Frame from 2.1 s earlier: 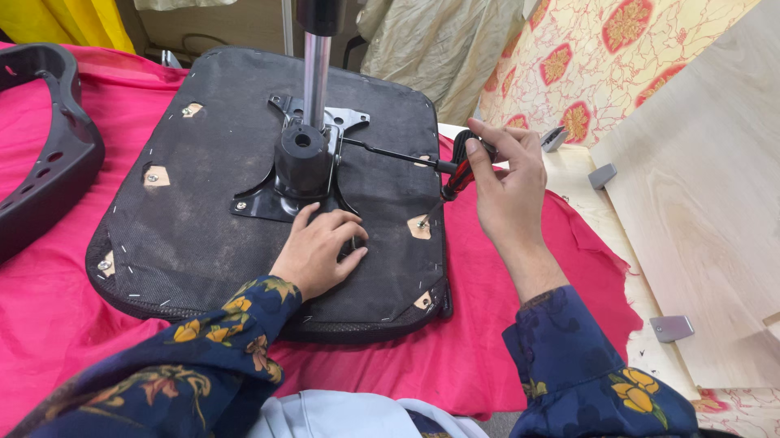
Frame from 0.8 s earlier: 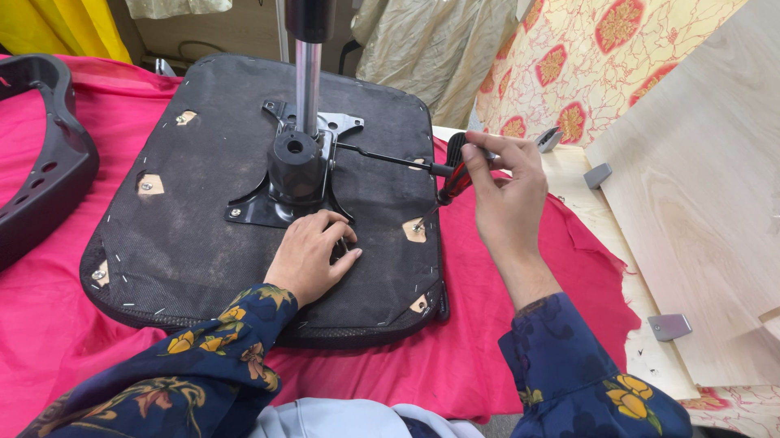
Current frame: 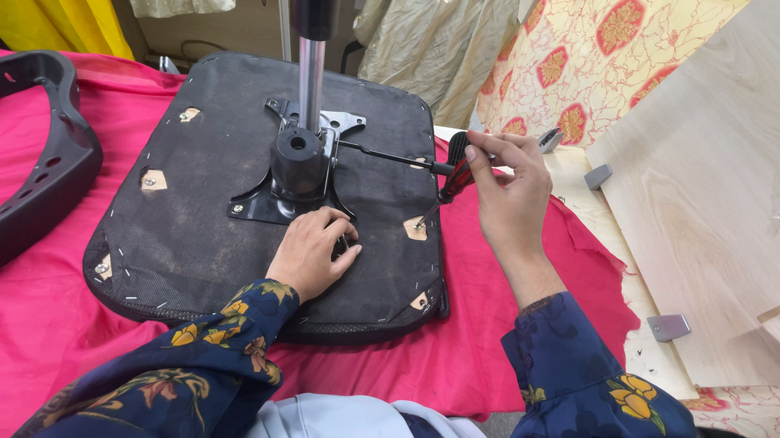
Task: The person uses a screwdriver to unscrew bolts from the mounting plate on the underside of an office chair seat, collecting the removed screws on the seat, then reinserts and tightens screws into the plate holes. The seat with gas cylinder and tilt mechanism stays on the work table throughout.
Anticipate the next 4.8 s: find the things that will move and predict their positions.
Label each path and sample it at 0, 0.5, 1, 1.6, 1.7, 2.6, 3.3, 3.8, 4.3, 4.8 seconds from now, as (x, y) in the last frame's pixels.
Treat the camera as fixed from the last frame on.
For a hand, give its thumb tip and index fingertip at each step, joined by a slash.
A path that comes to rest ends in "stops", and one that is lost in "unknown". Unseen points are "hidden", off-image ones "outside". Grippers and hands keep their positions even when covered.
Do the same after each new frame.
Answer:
left hand: (355, 249)/(349, 237) (356, 252)/(349, 240) (357, 251)/(348, 239) (355, 250)/(347, 239) (355, 249)/(347, 238) (352, 244)/(348, 238) (341, 236)/(348, 239) stops
right hand: (474, 152)/(473, 134) (483, 148)/(482, 130) (453, 150)/(466, 144) (485, 135)/(473, 121) (467, 140)/(469, 135) (472, 144)/(472, 141) (466, 139)/(461, 130) (459, 142)/(466, 138) (488, 135)/(471, 130) (462, 137)/(474, 147)

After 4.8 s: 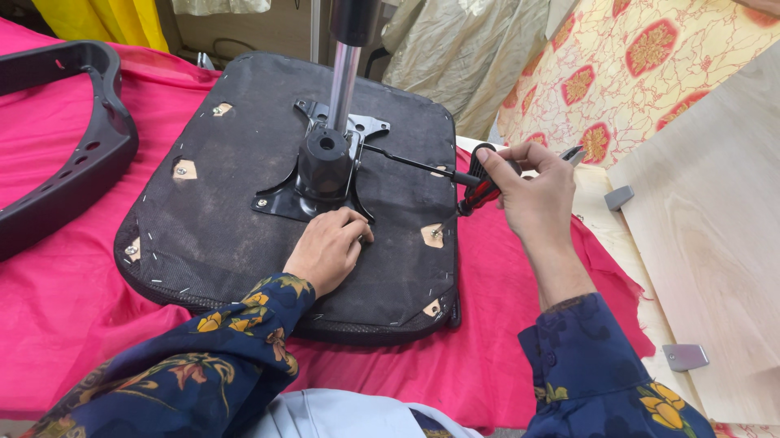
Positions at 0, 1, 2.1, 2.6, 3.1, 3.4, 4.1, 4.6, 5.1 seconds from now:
red and black screwdriver: (478, 195) (477, 192) (476, 240) (498, 251) (480, 290) (495, 303) (500, 277) (529, 269) (528, 282)
silver screw: hidden hidden hidden hidden (359, 247) (399, 256) (427, 285) (446, 305) (444, 300)
left hand: (360, 240)/(364, 240) (371, 238)/(365, 233) (439, 267)/(436, 230) (385, 269)/(381, 230) (358, 256)/(351, 250) (392, 256)/(389, 248) (442, 305)/(450, 295) (445, 310)/(446, 302) (444, 308)/(440, 302)
right hand: (485, 151)/(496, 161) (490, 158)/(491, 152) (509, 266)/(500, 248) (476, 290)/(468, 249) (455, 316)/(461, 295) (466, 326)/(470, 306) (479, 320)/(474, 286) (537, 288)/(553, 262) (543, 270)/(573, 248)

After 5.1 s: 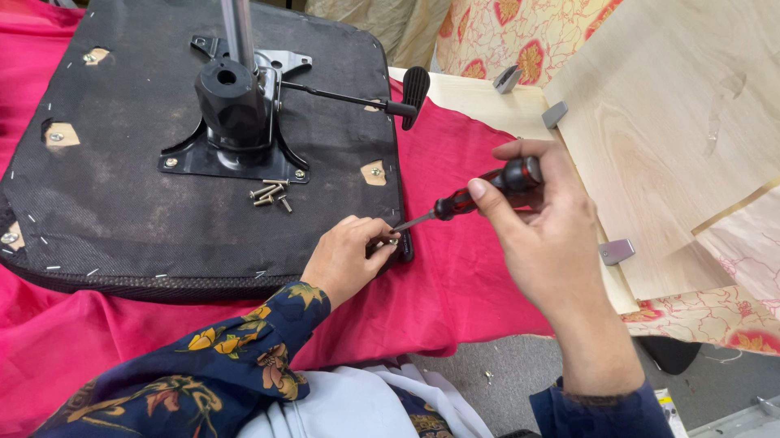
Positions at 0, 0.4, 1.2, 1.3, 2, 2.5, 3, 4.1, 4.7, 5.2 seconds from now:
red and black screwdriver: (463, 201) (451, 202) (445, 198) (447, 198) (446, 202) (427, 209) (421, 200) (422, 203) (415, 215) (433, 196)
right hand: (476, 185)/(503, 157) (455, 188)/(475, 146) (467, 178)/(454, 146) (471, 183)/(454, 156) (470, 182)/(464, 143) (440, 185)/(442, 137) (436, 172)/(431, 135) (438, 171)/(436, 134) (418, 200)/(421, 157) (455, 164)/(468, 140)

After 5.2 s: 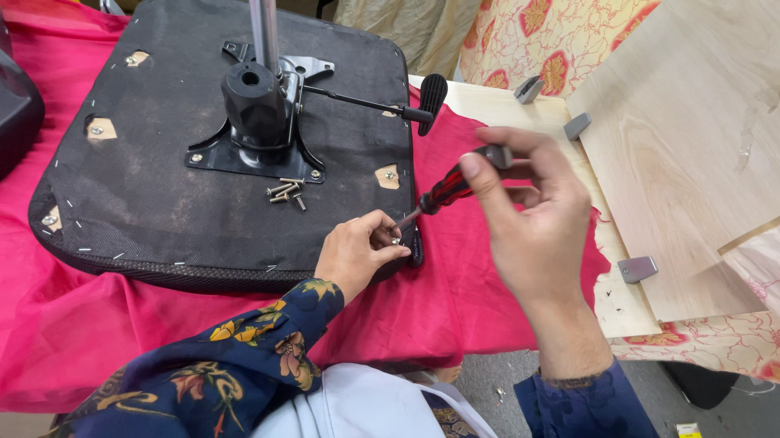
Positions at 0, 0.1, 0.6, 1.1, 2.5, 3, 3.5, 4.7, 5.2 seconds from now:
red and black screwdriver: (445, 192) (460, 188) (480, 207) (468, 201) (457, 206) (452, 205) (450, 194) (458, 199) (450, 203)
left hand: (406, 251)/(392, 240) (405, 250)/(394, 238) (397, 234)/(402, 219) (400, 242)/(402, 224) (397, 243)/(401, 228) (403, 246)/(399, 236) (399, 244)/(404, 224) (407, 250)/(396, 237) (400, 249)/(387, 244)
right hand: (467, 162)/(482, 139) (496, 147)/(514, 133) (519, 175)/(539, 160) (500, 170)/(521, 152) (477, 181)/(498, 156) (463, 161)/(496, 158) (486, 155)/(463, 133) (490, 149)/(477, 147) (467, 161)/(476, 160)

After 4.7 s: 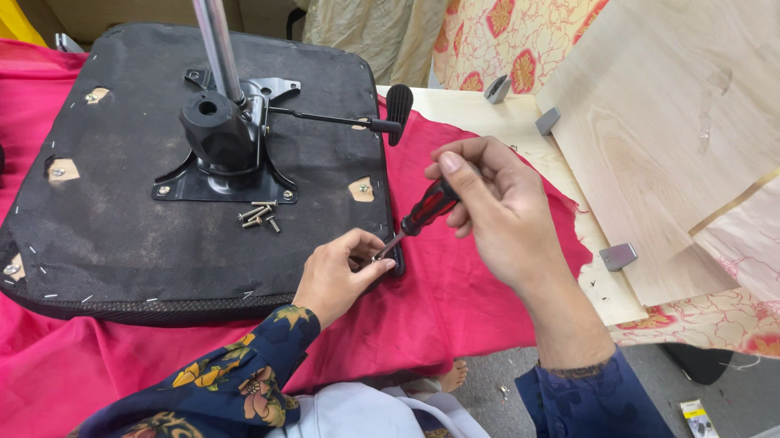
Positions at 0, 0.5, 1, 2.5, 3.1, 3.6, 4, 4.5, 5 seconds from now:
red and black screwdriver: (425, 211) (417, 216) (413, 207) (411, 215) (406, 212) (420, 224) (410, 221) (409, 212) (410, 224)
right hand: (450, 160)/(439, 158) (429, 173)/(438, 170) (440, 179)/(434, 155) (434, 185)/(444, 167) (423, 188)/(421, 163) (444, 178)/(436, 172) (416, 188)/(424, 175) (424, 180)/(411, 166) (421, 185)/(439, 184)

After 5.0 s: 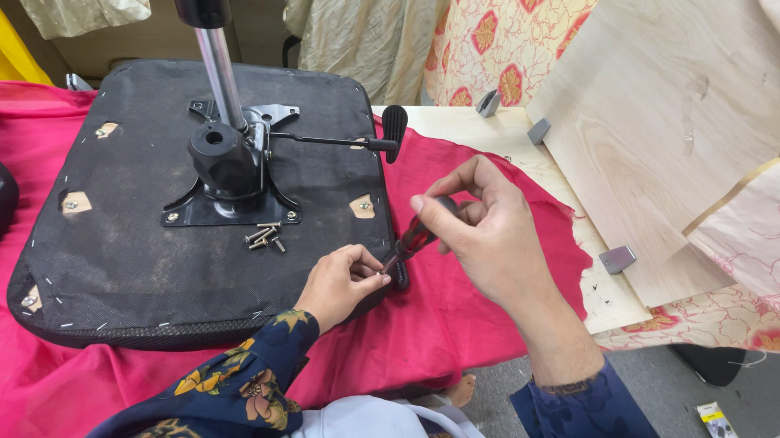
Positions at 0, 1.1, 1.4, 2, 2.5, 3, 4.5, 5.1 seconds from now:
red and black screwdriver: (413, 237) (412, 229) (411, 237) (418, 228) (423, 233) (424, 245) stops
right hand: (422, 200)/(439, 198) (436, 197)/(413, 185) (415, 206)/(423, 202) (445, 202)/(430, 183) (444, 189)/(443, 184) (428, 202)/(447, 205) (449, 196)/(454, 193) (438, 203)/(454, 203)

